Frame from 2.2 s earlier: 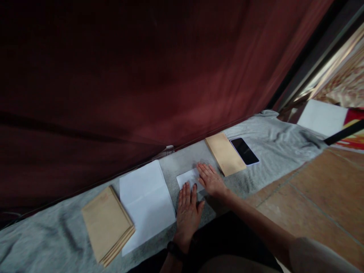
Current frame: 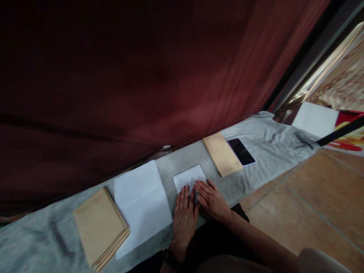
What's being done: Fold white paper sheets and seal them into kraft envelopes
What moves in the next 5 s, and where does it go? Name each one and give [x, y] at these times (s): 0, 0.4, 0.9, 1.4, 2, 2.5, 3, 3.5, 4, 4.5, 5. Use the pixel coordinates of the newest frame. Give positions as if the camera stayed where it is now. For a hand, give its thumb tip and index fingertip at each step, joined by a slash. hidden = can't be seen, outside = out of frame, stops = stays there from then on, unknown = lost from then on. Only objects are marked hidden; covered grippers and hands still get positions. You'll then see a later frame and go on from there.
folded white paper: [191, 180] [191, 180] [190, 180] [179, 175] [193, 181] stops
right hand: [198, 198]/[192, 187] [196, 176]/[195, 165] [203, 177]/[202, 180] [199, 177]/[196, 170] [204, 176]/[203, 178] [202, 198]/[196, 190] [204, 202]/[198, 193] [204, 199]/[197, 189] [199, 189]/[196, 176] [196, 192]/[192, 180] [202, 189]/[200, 176]

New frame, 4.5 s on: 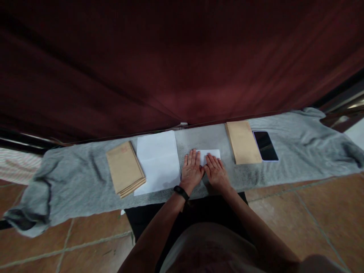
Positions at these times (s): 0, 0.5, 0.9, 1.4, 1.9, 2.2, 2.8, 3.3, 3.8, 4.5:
left hand: [203, 167]/[200, 153] [204, 166]/[200, 154] [198, 166]/[196, 154] [207, 181]/[206, 167] [201, 181]/[203, 167] [203, 181]/[197, 166] stops
right hand: [206, 168]/[205, 157] [213, 168]/[214, 156] [216, 167]/[217, 156] [215, 167]/[217, 155] [202, 178]/[201, 166] [211, 178]/[214, 163] [196, 172]/[192, 163] [193, 162]/[191, 153] [201, 166]/[201, 155] [213, 162]/[218, 151]

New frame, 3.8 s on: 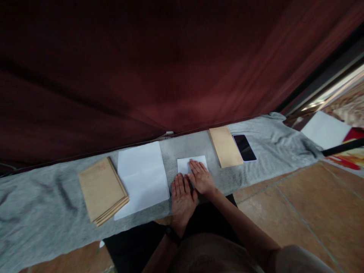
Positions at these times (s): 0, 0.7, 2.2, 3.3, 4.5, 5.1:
left hand: [192, 191]/[187, 176] [192, 190]/[186, 176] [207, 176]/[207, 166] [198, 170]/[193, 158] [197, 189]/[194, 175] [187, 185]/[182, 174]
right hand: [189, 174]/[188, 164] [200, 170]/[204, 157] [204, 187]/[201, 180] [205, 187]/[200, 177] [202, 187]/[198, 177] [202, 181]/[200, 171]

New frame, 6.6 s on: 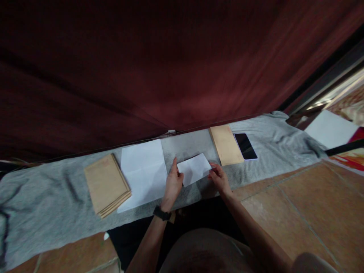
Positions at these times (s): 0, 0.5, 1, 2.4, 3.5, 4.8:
left hand: [182, 174]/[176, 159] [189, 174]/[189, 163] [201, 176]/[198, 163] [202, 191]/[197, 176] [203, 192]/[201, 175] [202, 191]/[198, 179]
right hand: [210, 170]/[209, 165] [205, 181]/[198, 174] [205, 182]/[198, 174] [194, 177]/[187, 169] [202, 176]/[199, 165] [183, 169]/[179, 162]

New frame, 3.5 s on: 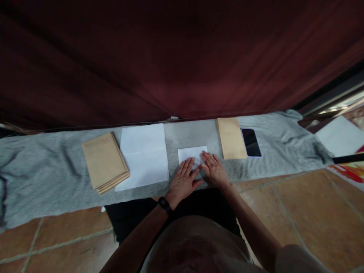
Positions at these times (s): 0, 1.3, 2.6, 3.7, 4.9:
left hand: [202, 182]/[201, 166] [200, 181]/[198, 169] [189, 160]/[185, 148] [195, 178]/[192, 164] [200, 167]/[201, 155]
right hand: [203, 166]/[200, 155] [184, 157]/[180, 150] [205, 172]/[201, 164] [189, 167]/[186, 158] [205, 163]/[206, 151]

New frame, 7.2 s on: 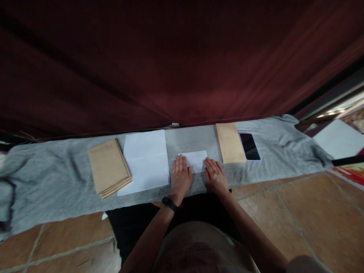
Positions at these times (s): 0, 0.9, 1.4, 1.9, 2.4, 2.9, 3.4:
folded white paper: [193, 162] [193, 162] [193, 163] [194, 163] [203, 156] [199, 164] [197, 164]
left hand: [189, 169]/[185, 157] [194, 178]/[186, 164] [183, 168]/[178, 160] [189, 165]/[188, 163] [194, 167]/[190, 160] [185, 168]/[182, 155] [190, 168]/[190, 158]
right hand: [206, 171]/[204, 161] [206, 171]/[204, 161] [207, 172]/[204, 161] [200, 176]/[201, 162] [209, 164]/[201, 162] [204, 176]/[199, 171] [202, 172]/[201, 162]

